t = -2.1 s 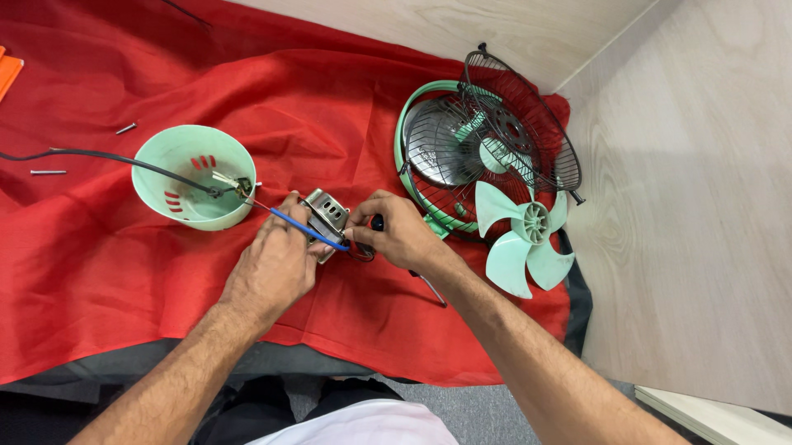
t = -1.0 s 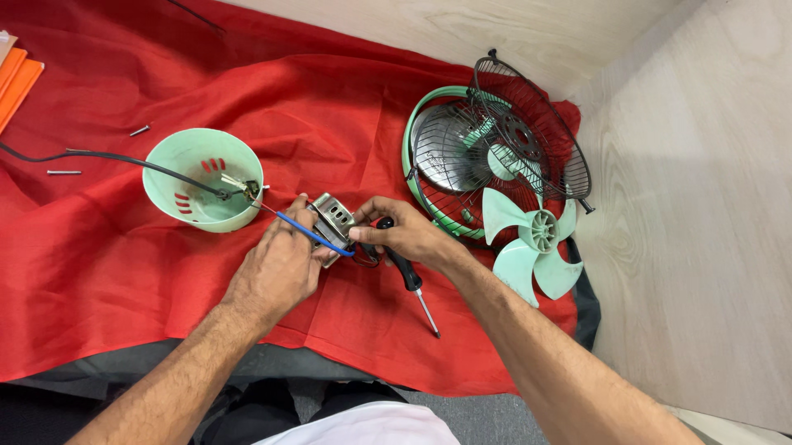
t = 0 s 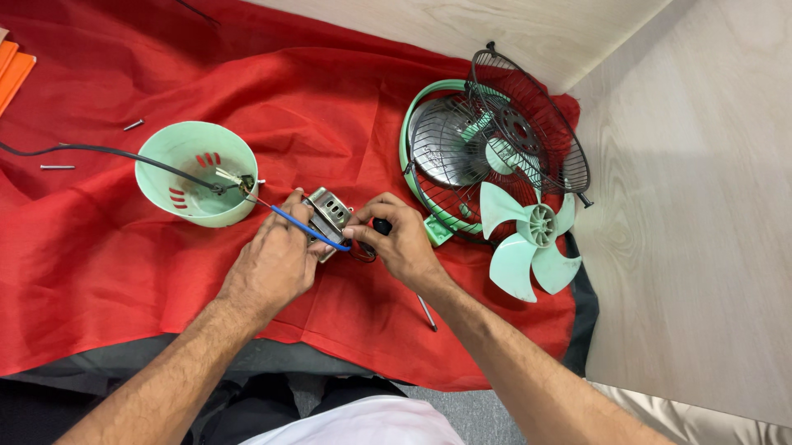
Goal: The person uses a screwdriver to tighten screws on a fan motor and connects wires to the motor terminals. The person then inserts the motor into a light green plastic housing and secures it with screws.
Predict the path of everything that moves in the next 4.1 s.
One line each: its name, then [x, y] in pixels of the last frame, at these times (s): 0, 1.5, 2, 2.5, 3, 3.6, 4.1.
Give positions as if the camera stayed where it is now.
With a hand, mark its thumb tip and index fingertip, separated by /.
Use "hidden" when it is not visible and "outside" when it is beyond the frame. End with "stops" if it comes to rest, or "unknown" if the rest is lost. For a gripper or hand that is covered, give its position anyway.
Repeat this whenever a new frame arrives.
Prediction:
left hand: [324, 247]/[306, 207] [323, 246]/[304, 210] [324, 246]/[305, 212] [322, 247]/[304, 213] [313, 245]/[303, 207] stops
right hand: [346, 232]/[351, 228] [346, 227]/[360, 222] [342, 226]/[362, 227] [340, 224]/[363, 230] [346, 230]/[366, 241] [343, 233]/[358, 231] [339, 227]/[357, 230]

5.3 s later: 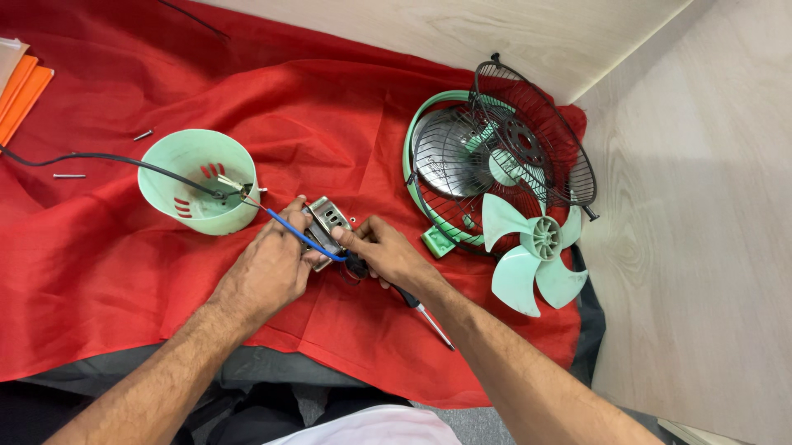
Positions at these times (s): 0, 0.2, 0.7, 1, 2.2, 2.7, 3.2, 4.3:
metal fan motor: [324, 227] [326, 228] [323, 226] [322, 226] [293, 213] [323, 241] [322, 203] [381, 209]
black-handled screwdriver: [410, 298] [409, 295] [418, 296] [416, 296] [399, 247] hidden hidden [385, 295]
long silver screw: [142, 135] [142, 135] [142, 135] [142, 135] [142, 135] [142, 135] hidden [355, 181]
left hand: [321, 254]/[306, 217] [320, 252]/[297, 200] [328, 257]/[294, 215] [328, 257]/[296, 214] [268, 255]/[273, 210] [282, 256]/[305, 227] [164, 133]/[167, 115] [345, 158]/[345, 159]
right hand: [336, 233]/[358, 246] [353, 208]/[360, 250] [353, 244]/[363, 245] [348, 242]/[363, 244] [273, 249]/[322, 187] [317, 280]/[341, 218] [301, 238]/[346, 187] [365, 246]/[369, 197]

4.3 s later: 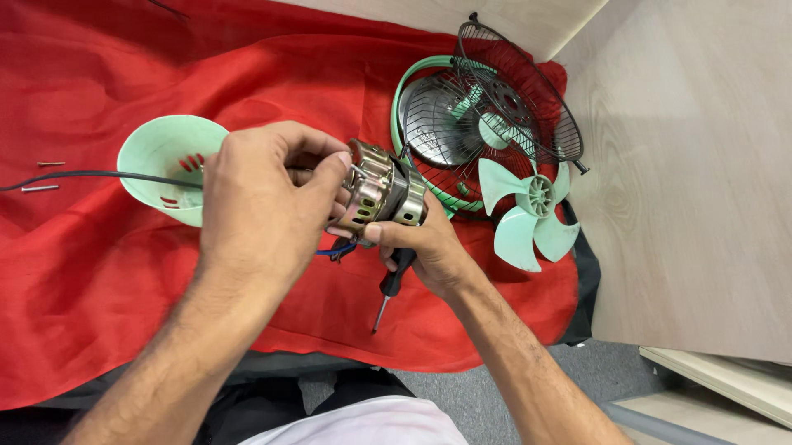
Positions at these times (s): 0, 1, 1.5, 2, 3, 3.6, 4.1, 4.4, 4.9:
metal fan motor: [379, 194] [370, 183] [345, 172] [332, 183] [289, 238] [299, 238] [305, 235] [300, 237] [301, 241]
black-handled screwdriver: [394, 277] [381, 277] [375, 275] [377, 289] [416, 263] [421, 224] hidden hidden hidden
long silver screw: [356, 171] [355, 173] [321, 159] hidden hidden hidden hidden hidden hidden
small metal nut: [346, 203] [346, 203] [346, 203] [346, 203] [346, 203] [346, 203] [337, 200] [312, 213] [318, 217]
left hand: [340, 148]/[340, 149] [349, 169]/[337, 164] [323, 167]/[310, 149] [307, 175]/[298, 170] [278, 213]/[278, 203] [298, 218]/[292, 206] stops
right hand: [369, 232]/[365, 183] [350, 215]/[364, 172] [322, 205]/[361, 166] [297, 213]/[354, 173] [342, 216]/[344, 226] [347, 207]/[344, 198] [342, 205]/[340, 198] [321, 219]/[321, 208] [329, 225]/[329, 215]

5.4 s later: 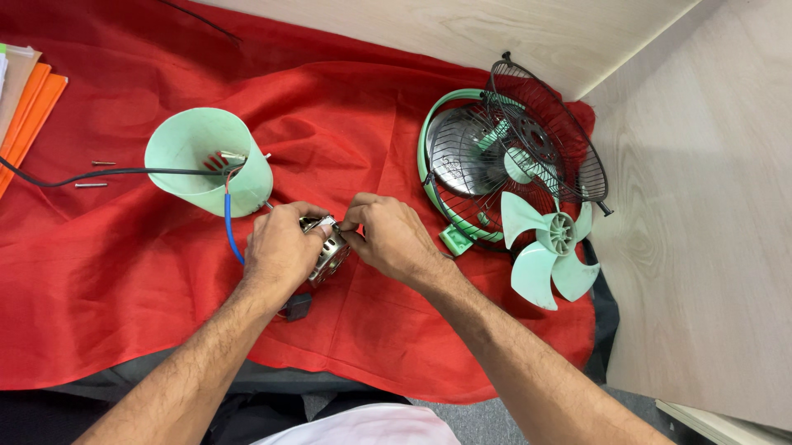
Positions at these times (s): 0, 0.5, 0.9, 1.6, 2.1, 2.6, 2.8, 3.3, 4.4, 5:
black-handled screwdriver: hidden hidden hidden [411, 271] [402, 280] [399, 283] [396, 282] [397, 285] stops

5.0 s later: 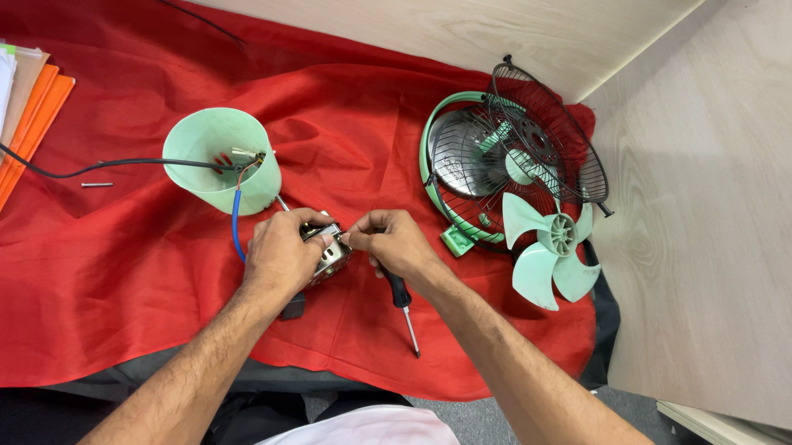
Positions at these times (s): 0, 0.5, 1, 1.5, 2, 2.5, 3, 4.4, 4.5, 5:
metal fan motor: [323, 248] [325, 249] [324, 249] [324, 250] [321, 249] [303, 210] [309, 182] [357, 183] [365, 192] [391, 183]
black-handled screwdriver: [400, 290] [399, 290] [398, 292] [398, 293] [407, 309] [414, 267] [402, 272] [436, 292] [428, 296] [398, 287]
left hand: [327, 235]/[325, 219] [327, 237]/[325, 220] [327, 236]/[325, 219] [327, 236]/[324, 219] [319, 230]/[318, 215] [293, 190]/[281, 174] [277, 150]/[305, 154] [358, 216]/[366, 140] [363, 222]/[380, 154] [342, 159]/[346, 75]
right hand: [345, 237]/[350, 242] [346, 233]/[354, 240] [349, 234]/[357, 238] [349, 233]/[359, 239] [357, 250]/[348, 250] [366, 213]/[348, 195] [355, 206]/[341, 195] [406, 190]/[397, 216] [398, 199]/[395, 209] [386, 201]/[379, 205]

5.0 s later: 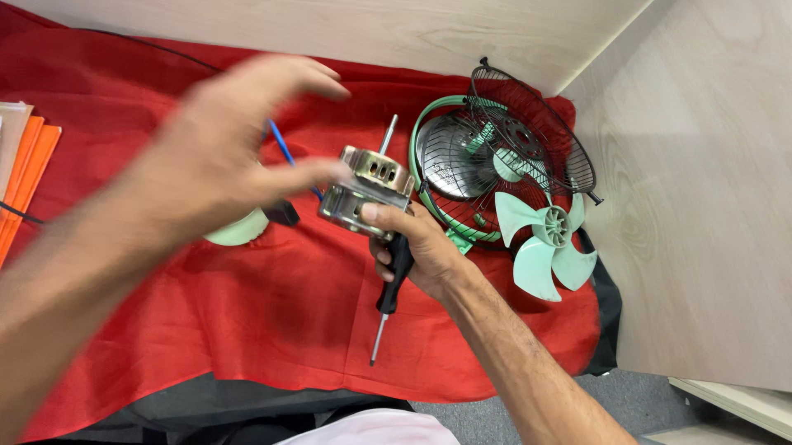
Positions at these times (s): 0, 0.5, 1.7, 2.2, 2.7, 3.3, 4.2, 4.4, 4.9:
metal fan motor: [368, 193] [317, 135] [361, 221] [363, 224] stops
black-handled screwdriver: [390, 293] [342, 248] hidden [366, 268] [339, 288] [405, 98] [654, 145] [670, 155] [677, 166]
light green plastic motor housing: [236, 222] [236, 222] [215, 194] [212, 212] [223, 200] [249, 246] [310, 270] [315, 273] [276, 216]
black power cord: [22, 215] [108, 168] outside outside [48, 145] outside [632, 73] [658, 75] [693, 87]
left hand: [316, 176]/[309, 94] [106, 176]/[104, 171] [233, 242]/[196, 154] [141, 141]/[96, 118] unknown
right hand: [366, 211]/[361, 215] [320, 157]/[324, 163] [359, 264]/[388, 204] [265, 224]/[283, 204] [235, 258]/[251, 232] outside [604, 34]/[576, 52] [627, 33]/[592, 60] [676, 25]/[622, 56]

